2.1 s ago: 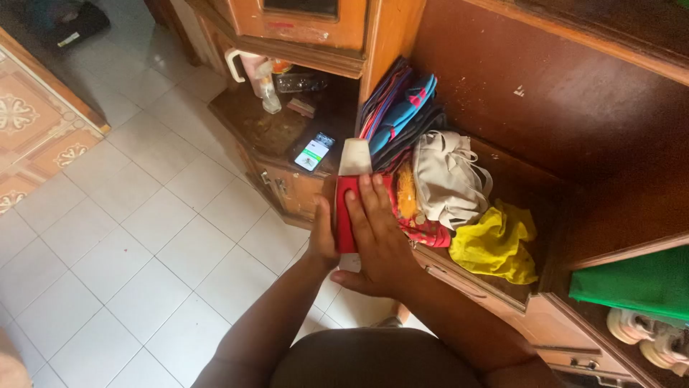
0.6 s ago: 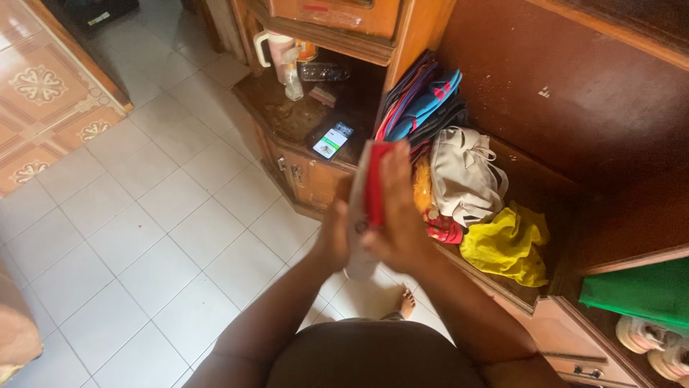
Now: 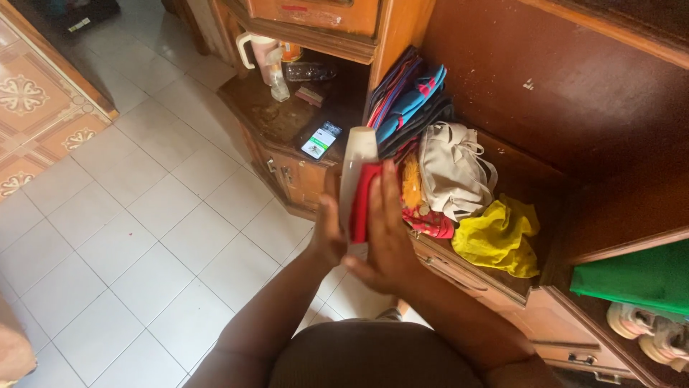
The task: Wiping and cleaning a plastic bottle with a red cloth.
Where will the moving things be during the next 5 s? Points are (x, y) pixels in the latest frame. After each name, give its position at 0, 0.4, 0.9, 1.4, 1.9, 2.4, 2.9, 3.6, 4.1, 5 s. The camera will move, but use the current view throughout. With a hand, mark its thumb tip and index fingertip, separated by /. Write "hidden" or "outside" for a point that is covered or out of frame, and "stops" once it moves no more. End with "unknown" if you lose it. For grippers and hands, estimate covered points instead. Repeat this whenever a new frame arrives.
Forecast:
translucent white plastic bottle: (353, 196) (363, 202) (367, 217) (357, 201) (380, 211) (411, 163) (464, 143) (479, 151) (488, 157) (478, 169)
red cloth: (366, 202) (375, 203) (384, 160) (359, 193) (401, 172) (424, 154) (490, 122) (507, 125) (532, 123) (508, 134)
left hand: (321, 193)/(360, 165) (333, 197)/(371, 178) (337, 208)/(367, 172) (321, 196)/(365, 169) (349, 200)/(392, 178) (378, 150)/(414, 131) (451, 133)/(464, 108) (475, 143)/(479, 124) (494, 145)/(481, 117) (484, 158)/(450, 109)
right hand: (347, 258)/(384, 178) (348, 249)/(391, 180) (357, 221)/(377, 142) (342, 261)/(356, 175) (372, 221)/(392, 154) (406, 217)/(433, 132) (469, 176)/(506, 97) (494, 173)/(519, 105) (506, 173)/(542, 99) (492, 146)/(494, 128)

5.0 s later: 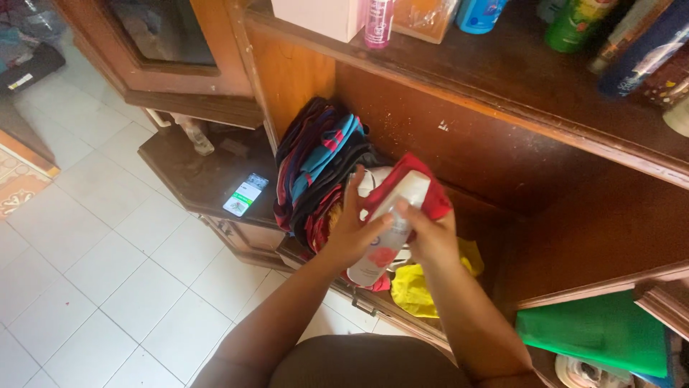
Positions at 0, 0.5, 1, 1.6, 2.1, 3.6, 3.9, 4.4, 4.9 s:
translucent white plastic bottle: (390, 228) (399, 198) (414, 208) (378, 174) (344, 179) (332, 195) (337, 196) (346, 228) (356, 234)
red cloth: (420, 189) (425, 192) (446, 159) (399, 217) (385, 219) (351, 241) (339, 218) (354, 203) (366, 207)
left hand: (391, 219)/(356, 167) (389, 238)/(339, 175) (401, 248)/(355, 179) (373, 215)/(372, 186) (366, 182)/(360, 165) (311, 168)/(335, 171) (318, 170)/(341, 167) (304, 187)/(354, 164) (312, 215)/(366, 177)
right hand: (402, 204)/(408, 181) (408, 198)/(410, 174) (452, 202)/(443, 153) (369, 228)/(372, 200) (375, 212)/(368, 202) (322, 318)/(313, 235) (306, 285)/(319, 197) (324, 254)/(340, 175) (331, 249)/(352, 181)

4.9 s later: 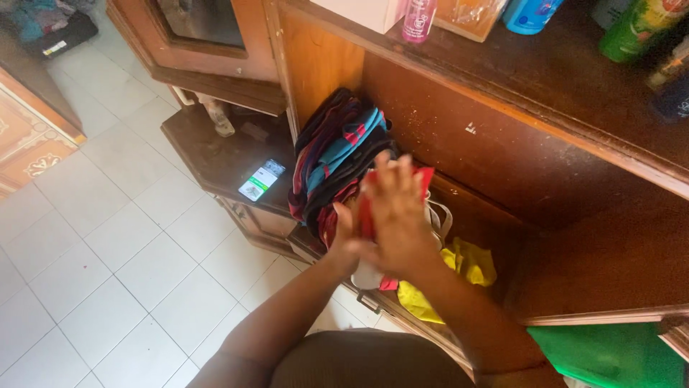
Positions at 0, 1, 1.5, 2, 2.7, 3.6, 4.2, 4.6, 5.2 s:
translucent white plastic bottle: (372, 228) (371, 220) (398, 242) (377, 231) (381, 231) (385, 235) (402, 235) (401, 238) (391, 240)
red cloth: (385, 202) (384, 207) (430, 184) (390, 201) (389, 208) (412, 194) (432, 199) (432, 202) (418, 211)
left hand: (331, 204)/(387, 171) (341, 203)/(380, 174) (384, 221)/(397, 215) (345, 207)/(380, 206) (350, 216)/(385, 192) (363, 222)/(391, 218) (387, 217)/(406, 213) (381, 223)/(408, 219) (375, 221)/(403, 217)
right hand: (346, 241)/(373, 174) (365, 249)/(414, 170) (441, 219)/(451, 147) (360, 242)/(400, 160) (371, 250)/(396, 170) (378, 229)/(403, 159) (394, 225)/(424, 164) (397, 226)/(420, 172) (387, 244)/(406, 184)

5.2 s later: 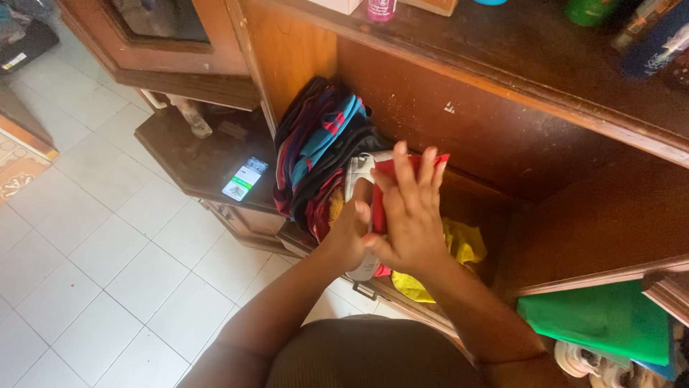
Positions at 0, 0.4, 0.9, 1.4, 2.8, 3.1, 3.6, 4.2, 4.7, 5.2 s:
translucent white plastic bottle: (374, 224) (370, 222) (372, 222) (368, 219) (366, 216) (373, 206) (399, 222) (303, 199) (273, 213) (272, 235)
red cloth: (396, 192) (382, 201) (386, 176) (388, 175) (384, 187) (387, 196) (428, 185) (310, 180) (272, 210) (276, 218)
left hand: (354, 207)/(384, 200) (347, 204)/(378, 179) (350, 210)/(371, 201) (347, 209)/(365, 202) (340, 211)/(364, 198) (344, 191)/(377, 176) (375, 198)/(407, 204) (277, 175)/(317, 178) (244, 189)/(301, 186) (250, 219)/(318, 207)
right hand: (367, 228)/(383, 167) (357, 239)/(371, 171) (376, 212)/(402, 137) (376, 207)/(402, 138) (367, 238)/(389, 151) (369, 239)/(399, 161) (408, 232)/(455, 149) (280, 216)/(330, 143) (241, 242)/(295, 177) (240, 250)/(300, 187)

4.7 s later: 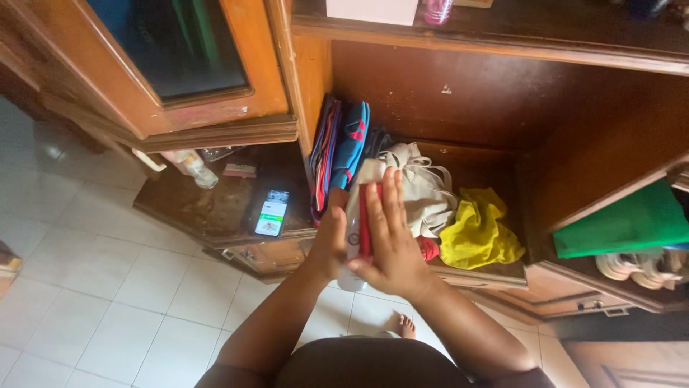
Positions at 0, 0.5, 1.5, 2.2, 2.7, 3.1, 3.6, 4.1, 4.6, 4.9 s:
translucent white plastic bottle: (357, 224) (362, 245) (362, 247) (364, 232) (386, 228) (405, 210) (407, 175) (411, 200) (435, 220) (429, 214)
red cloth: (369, 218) (376, 224) (377, 218) (366, 234) (401, 195) (423, 170) (409, 187) (429, 171) (464, 161) (452, 156)
left hand: (331, 209)/(366, 193) (348, 234)/(388, 206) (349, 227)/(375, 216) (353, 231)/(367, 202) (378, 210)/(393, 182) (398, 193)/(408, 170) (370, 172)/(413, 153) (405, 192)/(401, 175) (434, 216)/(414, 203) (428, 211)/(403, 196)
right hand: (350, 259)/(380, 180) (355, 265)/(383, 189) (356, 257)/(394, 179) (334, 282)/(365, 198) (378, 237)/(409, 156) (400, 212)/(426, 135) (382, 228)/(406, 156) (412, 207)/(433, 141) (442, 170)/(451, 139) (438, 166)/(439, 144)

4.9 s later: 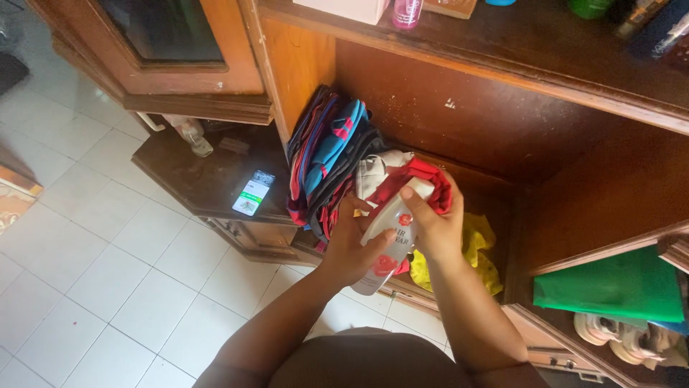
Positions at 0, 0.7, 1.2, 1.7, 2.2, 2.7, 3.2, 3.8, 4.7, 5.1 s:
translucent white plastic bottle: (390, 236) (381, 216) (354, 192) (353, 190) (334, 221) (304, 247) (216, 312) outside (248, 358) (252, 362)
red cloth: (425, 182) (405, 236) (377, 245) (378, 229) (355, 220) (322, 235) (224, 328) (155, 385) (240, 339) (240, 312)
left hand: (391, 233)/(372, 211) (378, 205)/(361, 165) (364, 174)/(343, 149) (369, 210)/(334, 155) (319, 214)/(316, 175) (284, 240)/(275, 198) (190, 314)/(177, 267) outside/(156, 367) (197, 378)/(219, 296) (191, 373)/(220, 277)
right hand: (407, 190)/(415, 167) (374, 238)/(373, 219) (375, 224)/(367, 210) (380, 207)/(374, 201) (339, 246)/(356, 185) (312, 266)/(316, 204) (222, 369)/(213, 288) outside/(124, 364) (258, 370)/(206, 317) (256, 349)/(212, 289)

